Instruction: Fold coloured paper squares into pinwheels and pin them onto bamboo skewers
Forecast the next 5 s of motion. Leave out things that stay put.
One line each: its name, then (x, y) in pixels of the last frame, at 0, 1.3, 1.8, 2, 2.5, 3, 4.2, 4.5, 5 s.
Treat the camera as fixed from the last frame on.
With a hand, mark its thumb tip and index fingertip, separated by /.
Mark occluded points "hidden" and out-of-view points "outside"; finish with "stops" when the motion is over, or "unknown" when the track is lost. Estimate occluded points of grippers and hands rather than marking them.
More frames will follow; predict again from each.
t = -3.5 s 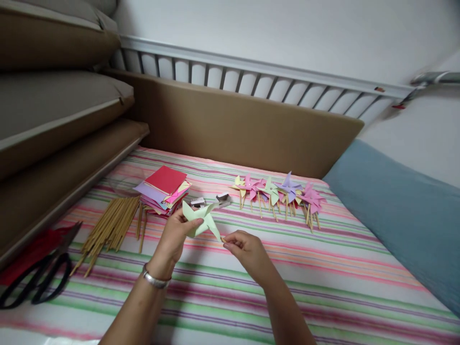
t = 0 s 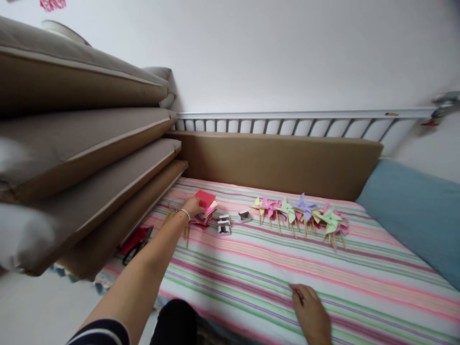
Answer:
red paper square with diagonal slits: (205, 198) (204, 198) (203, 193) (202, 190) (200, 184) (242, 224) (244, 235) (247, 231) (246, 245)
right hand: (295, 291)/(290, 288) (295, 289)/(290, 287) (294, 289)/(289, 286) (295, 290)/(289, 287) (297, 285)/(292, 281) (267, 223)/(250, 222) (254, 232)/(254, 234) (258, 230)/(257, 230) (256, 239)/(255, 244)

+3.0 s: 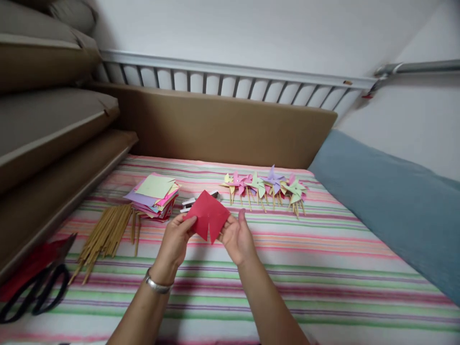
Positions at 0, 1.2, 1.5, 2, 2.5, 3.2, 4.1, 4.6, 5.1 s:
red paper square with diagonal slits: (208, 216) (211, 228) (215, 221) (214, 242) (217, 239) (219, 253) (203, 218) (203, 219) (207, 223)
left hand: (198, 217)/(196, 217) (192, 216)/(201, 223) (193, 215)/(204, 222) (191, 214)/(212, 226) (196, 220)/(209, 226) (214, 245)/(218, 245) (198, 221)/(203, 220) (202, 222)/(200, 224) (208, 224)/(208, 226)
right hand: (240, 209)/(219, 210) (225, 221)/(224, 222) (229, 218)/(228, 217) (227, 234)/(226, 240) (229, 230)/(231, 237) (226, 236)/(227, 239) (206, 240)/(197, 238) (203, 238)/(200, 238) (213, 229)/(211, 232)

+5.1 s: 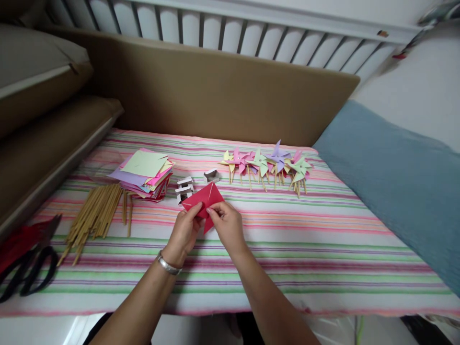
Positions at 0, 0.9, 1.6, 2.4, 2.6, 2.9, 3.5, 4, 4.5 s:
red paper square with diagonal slits: (204, 203) (210, 214) (194, 203) (202, 206) (205, 209) (204, 211) (205, 214) (205, 216) (208, 226)
left hand: (204, 204)/(205, 206) (212, 213)/(211, 204) (195, 203)/(191, 202) (202, 210)/(199, 208) (206, 215)/(205, 214) (205, 217)/(205, 216) (207, 218)/(206, 218) (207, 220)/(204, 222) (206, 229)/(203, 231)
right hand: (210, 209)/(208, 212) (212, 211)/(219, 187) (217, 210)/(216, 196) (208, 216)/(204, 216) (209, 215)/(208, 216) (208, 216)/(207, 217) (208, 218)/(208, 219) (208, 218)/(208, 220) (212, 223)/(213, 196)

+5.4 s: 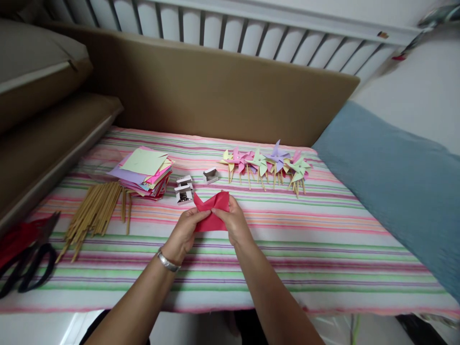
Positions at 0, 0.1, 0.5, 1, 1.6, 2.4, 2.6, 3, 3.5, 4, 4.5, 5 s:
red paper square with diagonal slits: (211, 212) (210, 212) (193, 202) (196, 205) (204, 216) (205, 217) (206, 217) (211, 220) (210, 213) (191, 204) stops
left hand: (213, 211)/(215, 210) (211, 210)/(212, 208) (193, 201)/(190, 200) (197, 204)/(195, 202) (206, 218)/(206, 216) (207, 219)/(206, 219) (206, 222)/(205, 223) (210, 220)/(208, 213) (213, 212)/(212, 213) (191, 201)/(188, 201) (194, 203)/(190, 205) (194, 205)/(192, 206)
right hand: (212, 207)/(218, 197) (211, 206)/(217, 196) (213, 219)/(207, 207) (209, 218)/(203, 217) (210, 215)/(206, 218) (210, 216)/(207, 211) (211, 220)/(206, 200) (213, 218)/(211, 198) (212, 209)/(218, 196) (215, 221)/(205, 212) (211, 217)/(204, 216) (210, 219)/(202, 215)

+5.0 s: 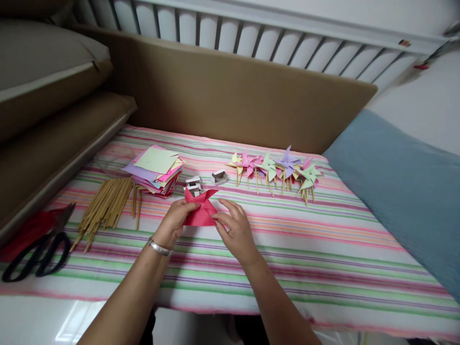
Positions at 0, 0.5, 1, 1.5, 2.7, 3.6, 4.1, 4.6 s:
red paper square with diagonal slits: (201, 208) (201, 209) (211, 214) (211, 216) (217, 218) (141, 180) (141, 179) (170, 187)
left hand: (204, 205)/(201, 206) (204, 206)/(201, 206) (216, 215)/(215, 214) (216, 217)/(215, 215) (220, 218)/(221, 215) (143, 179)/(141, 176) (143, 179)/(142, 176) (171, 186)/(167, 189)
right hand: (219, 220)/(211, 216) (217, 221)/(210, 219) (218, 217)/(216, 218) (218, 216)/(216, 218) (218, 218)/(218, 215) (190, 196)/(191, 196) unknown

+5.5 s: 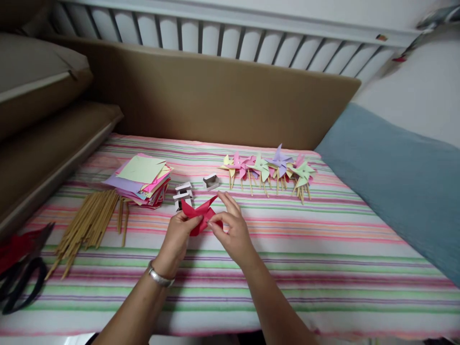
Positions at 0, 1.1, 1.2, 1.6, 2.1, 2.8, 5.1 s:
red paper square with diagonal slits: (201, 215) (201, 219) (201, 219) (202, 219) (205, 219) (205, 221) (179, 227)
left hand: (206, 216)/(203, 213) (207, 217)/(207, 213) (207, 217)/(207, 214) (208, 217)/(208, 215) (210, 220)/(209, 216) (210, 221)/(208, 216) (146, 233)/(151, 227)
right hand: (212, 222)/(209, 225) (209, 219)/(208, 222) (210, 219)/(209, 221) (210, 219)/(210, 220) (210, 219)/(212, 220) (210, 220)/(213, 221) (178, 222)/(183, 222)

